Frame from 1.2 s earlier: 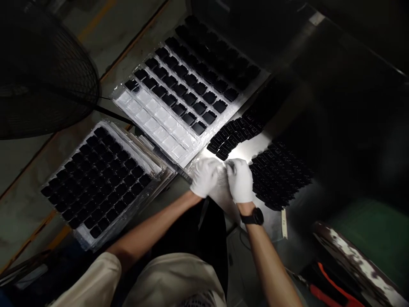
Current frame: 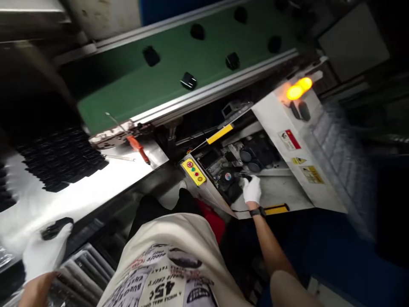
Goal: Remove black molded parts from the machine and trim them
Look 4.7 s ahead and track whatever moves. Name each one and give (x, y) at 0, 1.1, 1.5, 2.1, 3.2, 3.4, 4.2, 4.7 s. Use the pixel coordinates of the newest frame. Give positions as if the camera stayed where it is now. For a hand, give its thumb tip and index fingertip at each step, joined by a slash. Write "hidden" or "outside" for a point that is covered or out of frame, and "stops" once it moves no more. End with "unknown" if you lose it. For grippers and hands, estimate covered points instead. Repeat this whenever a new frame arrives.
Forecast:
black molded plastic part: (244, 181) (241, 166) (250, 168) (244, 161) (238, 160) (237, 160) (233, 158) (237, 162)
black molded plastic part: (56, 228) (182, 194) (206, 183) (225, 178) (192, 192) (193, 191) (189, 187) (182, 196)
left hand: (77, 225)/(68, 228) (191, 194)/(180, 190) (215, 185)/(207, 177) (230, 183)/(229, 168) (198, 190)/(191, 183) (199, 189)/(192, 182) (194, 184)/(188, 178) (188, 191)/(181, 184)
right hand: (245, 178)/(248, 176) (244, 166)/(244, 172) (248, 167)/(245, 165) (242, 165)/(242, 161) (240, 163)/(242, 160) (240, 164)/(241, 161) (234, 154)/(235, 159) (237, 165)/(240, 163)

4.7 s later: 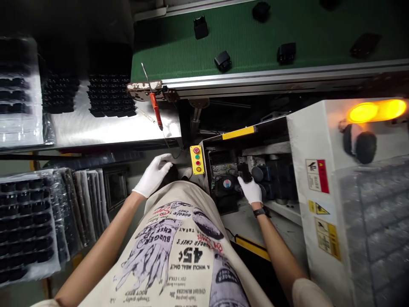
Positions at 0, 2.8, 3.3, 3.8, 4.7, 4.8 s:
black molded plastic part: (244, 173) hidden (39, 108) (8, 119) outside outside
black molded plastic part: (165, 165) (86, 125) (30, 116) outside outside outside
left hand: (172, 163)/(171, 156) (90, 132)/(89, 127) (31, 114)/(53, 118) outside outside outside

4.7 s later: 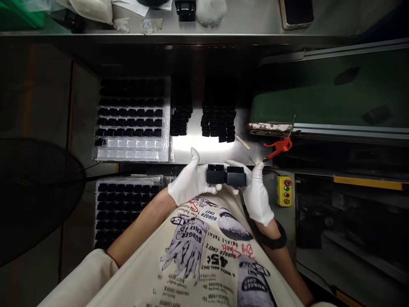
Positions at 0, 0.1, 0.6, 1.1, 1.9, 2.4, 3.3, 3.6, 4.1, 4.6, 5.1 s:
black molded plastic part: (236, 177) (237, 178) (239, 179) (239, 177) (241, 180) (248, 183) (250, 186) (249, 184) (246, 182) (254, 178) (244, 176)
black molded plastic part: (216, 174) (217, 175) (218, 177) (218, 177) (213, 174) (210, 177) (220, 181) (223, 180) (227, 179) (213, 174) (212, 173)
left hand: (196, 147)/(229, 170) (196, 147)/(232, 170) (212, 152)/(238, 171) (221, 158)/(237, 172) (213, 154)/(230, 169) (210, 153)/(225, 171) (214, 157)/(235, 168) (219, 158)/(237, 167) (229, 166)/(241, 170) (206, 154)/(229, 164) (204, 152)/(230, 162)
right hand: (262, 160)/(226, 163) (262, 161)/(227, 164) (261, 165)/(230, 164) (234, 174)/(233, 158) (235, 173)/(230, 164) (243, 174)/(239, 171) (257, 160)/(240, 181) (259, 157)/(240, 179) (261, 166)/(240, 180) (263, 162)/(241, 168) (256, 158)/(229, 167)

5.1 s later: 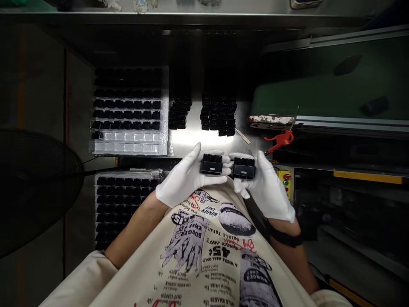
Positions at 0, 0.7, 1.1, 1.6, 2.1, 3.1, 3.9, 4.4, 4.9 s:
black molded plastic part: (244, 168) (250, 165) (248, 171) (251, 176) (244, 175) (225, 146) stops
black molded plastic part: (212, 165) (206, 161) (211, 165) (214, 169) (221, 169) (203, 146) (205, 159) (205, 176) (207, 182)
red air blow gun: (282, 140) (282, 140) (282, 140) (282, 140) (282, 140) (280, 140) (242, 182) (234, 186) (235, 188)
left hand: (203, 142)/(230, 153) (214, 159)/(219, 149) (222, 151)/(229, 158) (204, 143)/(232, 161) (221, 154)/(237, 159) (197, 140)/(195, 146) (204, 154)/(204, 158) (206, 175)/(204, 177) (206, 180)/(206, 183)
right hand: (258, 148)/(229, 159) (238, 162)/(236, 156) (234, 168)/(239, 167) (252, 148)/(243, 167) (265, 151)/(238, 164) (269, 144)/(279, 146) (248, 194)/(247, 194) (239, 196)/(242, 198) (239, 199)/(244, 199)

